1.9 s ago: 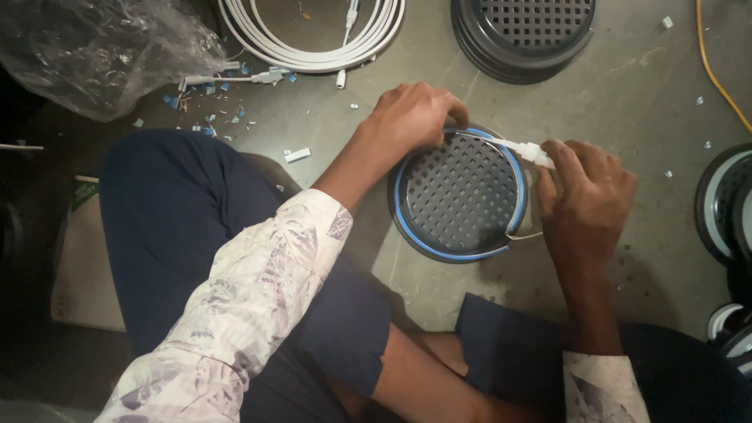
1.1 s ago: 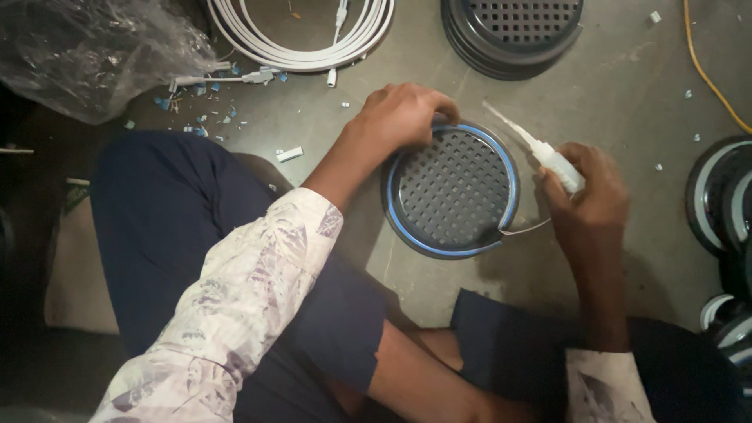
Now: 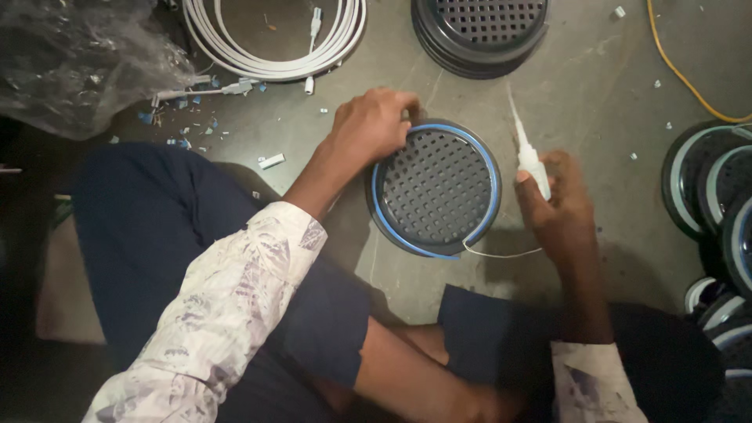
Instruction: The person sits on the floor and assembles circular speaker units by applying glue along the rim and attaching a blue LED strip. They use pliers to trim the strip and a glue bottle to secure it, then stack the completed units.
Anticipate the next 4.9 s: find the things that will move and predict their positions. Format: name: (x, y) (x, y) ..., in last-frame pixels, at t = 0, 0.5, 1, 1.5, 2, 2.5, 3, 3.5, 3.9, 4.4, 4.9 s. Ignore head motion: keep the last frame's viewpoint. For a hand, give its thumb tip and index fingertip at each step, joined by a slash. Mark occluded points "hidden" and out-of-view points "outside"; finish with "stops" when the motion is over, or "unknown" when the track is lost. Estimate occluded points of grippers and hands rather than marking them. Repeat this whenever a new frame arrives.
white glue bottle with long nozzle: (533, 170) (526, 157) (516, 146) (513, 143) (527, 161) (512, 188) (533, 163) (527, 144) (524, 140) (533, 143) (515, 159)
left hand: (402, 125)/(411, 116) (396, 136)/(417, 120) (403, 139)/(418, 120) (402, 138)/(419, 119) (407, 171)/(416, 126) (424, 131)/(426, 109) (401, 121)/(427, 108) (405, 123)/(430, 106) (408, 130)/(430, 107) (408, 127)/(430, 109) (407, 138)/(389, 120)
right hand: (522, 176)/(537, 164) (518, 166)/(528, 145) (509, 158)/(518, 141) (510, 156)/(517, 139) (513, 161)/(529, 147) (501, 182)/(518, 168) (522, 168)/(541, 153) (522, 155)/(532, 137) (526, 152)/(532, 136) (532, 157)/(542, 138) (506, 162)/(525, 152)

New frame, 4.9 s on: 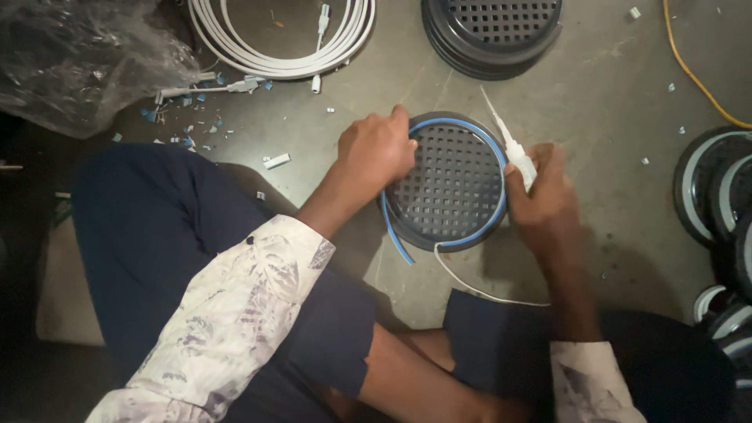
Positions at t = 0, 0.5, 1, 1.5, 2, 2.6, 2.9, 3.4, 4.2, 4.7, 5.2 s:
white glue bottle with long nozzle: (522, 166) (526, 175) (539, 153) (529, 141) (526, 140) (538, 162) (518, 176) (535, 176) (535, 158) (527, 146) (542, 150)
left hand: (413, 144)/(395, 125) (408, 114)/(423, 105) (415, 117)/(437, 106) (420, 113)/(440, 105) (419, 118)/(439, 105) (399, 134)/(388, 120) (408, 116)/(393, 108) (411, 118)/(436, 107) (412, 123)/(436, 107) stops
right hand: (513, 169)/(532, 159) (514, 176)/(532, 167) (530, 162)/(544, 144) (526, 153)/(533, 137) (528, 155)/(534, 136) (531, 166)/(547, 152) (506, 179)/(526, 169) (523, 177)/(544, 168) (530, 169)/(542, 151) (525, 157)/(537, 140) (538, 159)/(547, 144)

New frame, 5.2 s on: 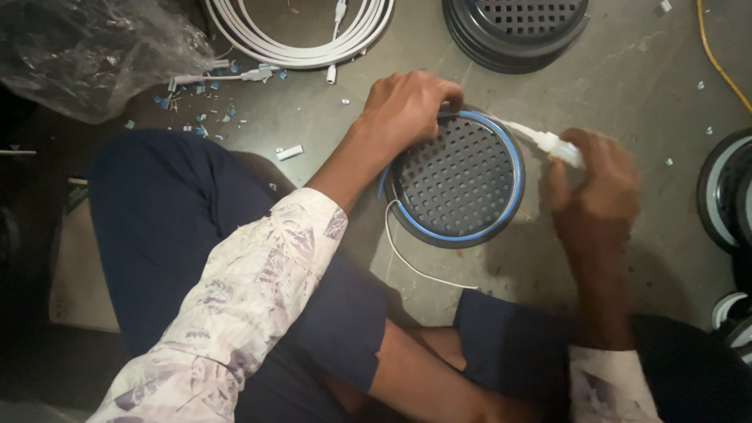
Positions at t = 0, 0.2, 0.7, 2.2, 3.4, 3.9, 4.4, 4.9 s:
white glue bottle with long nozzle: (562, 149) (594, 149) (580, 150) (582, 146) (582, 146) (595, 135) (553, 135) (536, 130)
right hand: (556, 159)/(566, 143) (582, 157)/(596, 142) (567, 154)/(604, 142) (518, 170)/(520, 149) (561, 168)/(591, 168) (581, 142)/(598, 118) (558, 153)/(569, 132) (541, 150)/(548, 131)

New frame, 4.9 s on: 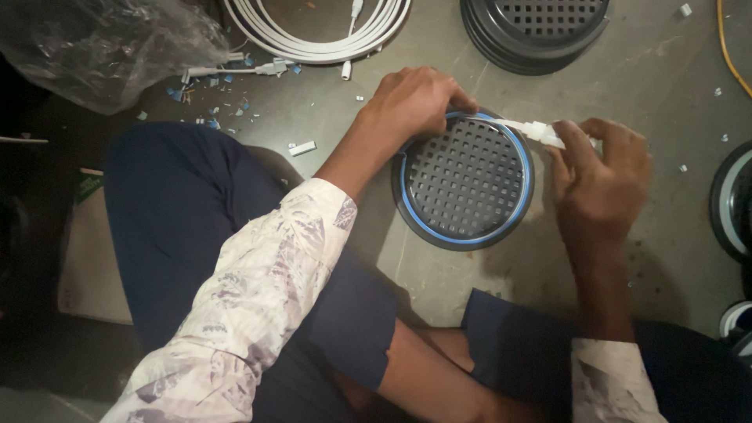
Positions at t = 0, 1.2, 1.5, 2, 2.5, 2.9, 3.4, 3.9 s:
round black speaker grille with blue LED strip: (464, 180) (465, 180) (464, 179) (463, 179) (466, 177) (461, 178) (463, 173) (449, 196)
white glue bottle with long nozzle: (552, 135) (571, 141) (569, 139) (578, 141) (611, 151) (588, 164) (593, 155) (593, 155)
left hand: (436, 122)/(470, 103) (431, 120)/(473, 103) (433, 119)/(474, 103) (430, 119)/(473, 103) (431, 124)/(473, 103) (430, 119)/(467, 105) (432, 114)/(415, 97) (464, 108)/(470, 101)
right hand: (556, 156)/(564, 136) (576, 161)/(586, 144) (576, 159)/(584, 140) (583, 159)/(595, 144) (600, 153)/(622, 152) (565, 170)/(596, 167) (520, 187)/(533, 199) (457, 246)/(471, 283)

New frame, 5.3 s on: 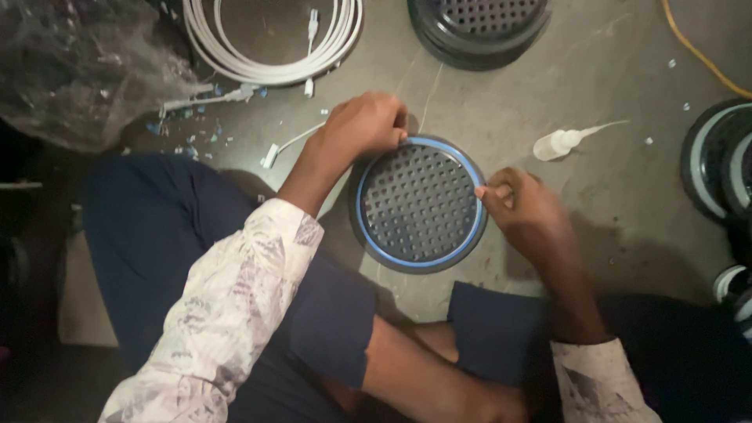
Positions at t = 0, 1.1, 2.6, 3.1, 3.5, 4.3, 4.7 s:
left hand: (399, 137)/(398, 130) (403, 139)/(400, 130) (406, 139)/(405, 131) (408, 145)/(404, 133) (412, 148)/(405, 125) (405, 143)/(407, 137) (402, 145)/(401, 135)
right hand: (478, 193)/(494, 190) (521, 196)/(544, 203) (520, 197)/(545, 200) (521, 190)/(546, 193) (521, 188)/(544, 192) (582, 66)/(633, 13) (553, 75)/(601, 31)

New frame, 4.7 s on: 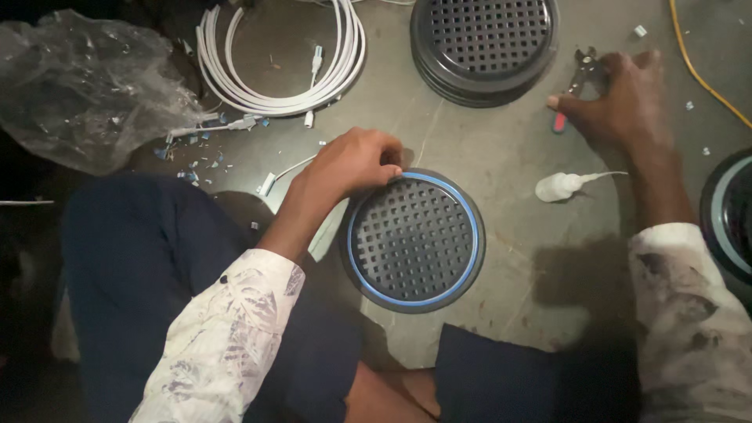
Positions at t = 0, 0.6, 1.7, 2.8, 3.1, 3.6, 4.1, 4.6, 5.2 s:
cutting pliers with red and blue handles: (580, 89) hidden (407, 227) (414, 226) (415, 227) (422, 225) (442, 226) (443, 217) (423, 220)
left hand: (395, 175)/(395, 164) (392, 179)/(395, 166) (393, 176)/(397, 173) (408, 180)/(397, 180) (406, 179)/(388, 183) (405, 171)/(392, 178) (425, 175)/(438, 180) (431, 168)/(441, 171) (431, 176)/(441, 175)
right hand: (557, 105)/(608, 61) (695, 182)/(722, 151) (407, 211)/(413, 226) (415, 212)/(411, 208) (407, 205)/(411, 198) (409, 210)/(413, 231) (429, 187)/(424, 219) (445, 208)/(435, 205) (435, 215)/(416, 216)

